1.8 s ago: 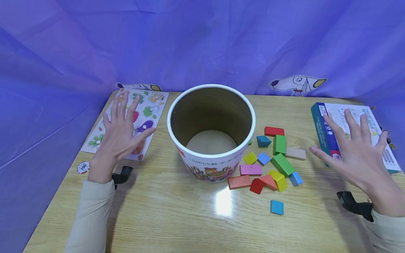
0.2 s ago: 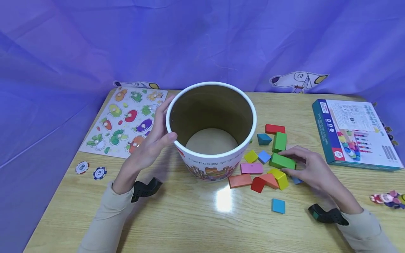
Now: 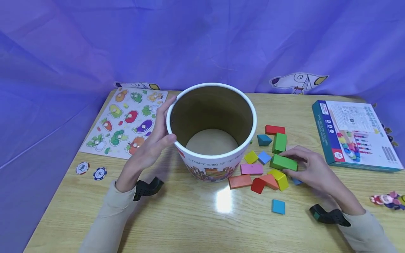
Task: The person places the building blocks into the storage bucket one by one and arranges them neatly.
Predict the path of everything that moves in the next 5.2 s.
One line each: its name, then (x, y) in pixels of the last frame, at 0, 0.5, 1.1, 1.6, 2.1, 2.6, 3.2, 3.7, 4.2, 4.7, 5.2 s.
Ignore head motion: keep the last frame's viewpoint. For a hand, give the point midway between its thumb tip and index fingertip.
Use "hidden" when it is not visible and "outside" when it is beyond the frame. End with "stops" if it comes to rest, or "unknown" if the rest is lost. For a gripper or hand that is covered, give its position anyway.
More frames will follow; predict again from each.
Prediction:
thick green rectangular block: (284, 163) (296, 140) (248, 92) (220, 101) (214, 116) (222, 143) stops
thick green rectangular block: (280, 143) (280, 143) (280, 143) (280, 143) (280, 143) (280, 143) (280, 143) (278, 144) (290, 122) (250, 86) (213, 97)
right hand: (280, 163) (295, 143) (249, 96) (217, 102) (212, 106) (269, 91) (279, 140) (274, 144) (288, 122) (250, 88) (210, 96)

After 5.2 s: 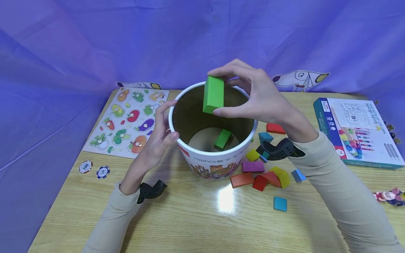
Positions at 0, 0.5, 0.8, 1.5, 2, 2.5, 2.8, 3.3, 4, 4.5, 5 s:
thick green rectangular block: (214, 94) (208, 149) stops
red rectangular block: (276, 129) (276, 129) (276, 129) (276, 129) (276, 128) (280, 122) (283, 90) (217, 110) (213, 115) (222, 143) (222, 143)
right hand: (211, 94) (217, 96) (252, 87) (276, 124) (273, 128) (276, 123) (279, 95) (214, 112) (212, 114) (272, 103) (291, 140)

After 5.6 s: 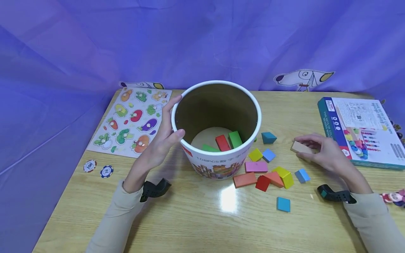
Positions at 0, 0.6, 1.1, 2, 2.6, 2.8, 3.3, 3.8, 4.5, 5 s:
plain wooden rectangular block: (302, 149) (304, 133) (256, 88) (218, 107) (199, 143) stops
teal triangular block: (268, 138) (268, 138) (268, 138) (268, 138) (268, 138) (268, 138) (270, 138) (271, 140) (276, 142) (277, 142)
right hand: (294, 146) (295, 131) (249, 91) (209, 107) (237, 103) (265, 100) (269, 136) (266, 141) (275, 143) (276, 142)

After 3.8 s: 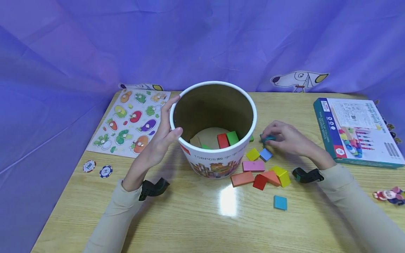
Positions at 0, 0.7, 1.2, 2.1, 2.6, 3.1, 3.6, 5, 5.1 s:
teal triangular block: (267, 140) (272, 141) (273, 141) (235, 95) (228, 98) (207, 135) stops
flat green rectangular block: (252, 139) (252, 139) (252, 139) (252, 139) (252, 139) (252, 139) (252, 139) (260, 134) (261, 134)
right hand: (263, 141) (271, 142) (272, 142) (237, 98) (229, 101) (233, 102) (267, 101) (257, 134) (258, 134)

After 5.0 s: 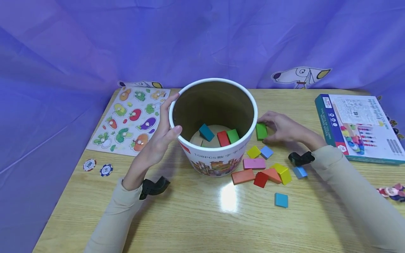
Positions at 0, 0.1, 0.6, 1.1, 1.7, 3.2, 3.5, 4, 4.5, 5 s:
flat green rectangular block: (261, 131) (261, 131) (286, 94) (237, 95) (223, 106) (228, 130) (228, 130) hidden hidden hidden
small light blue block: (266, 152) (266, 152) (266, 152) (266, 152) (266, 152) (268, 154) (272, 152) (294, 108) (234, 103) (215, 140)
right hand: (258, 132) (258, 131) (283, 97) (236, 98) (221, 107) (264, 157) (267, 154) (292, 112) (235, 105) (231, 108)

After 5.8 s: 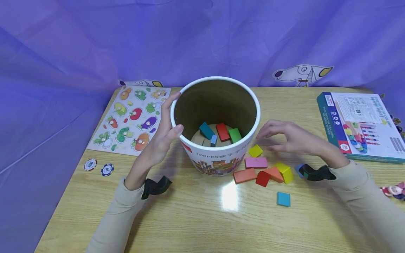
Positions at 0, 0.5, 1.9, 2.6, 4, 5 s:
small yellow block: (256, 151) (255, 151) (245, 86) (227, 142) hidden hidden
orange triangular block: (274, 174) (274, 174) (274, 174) (274, 174) (276, 170) (268, 103)
right hand: (261, 145) (253, 155) (245, 91) (239, 98) (272, 172) (270, 107)

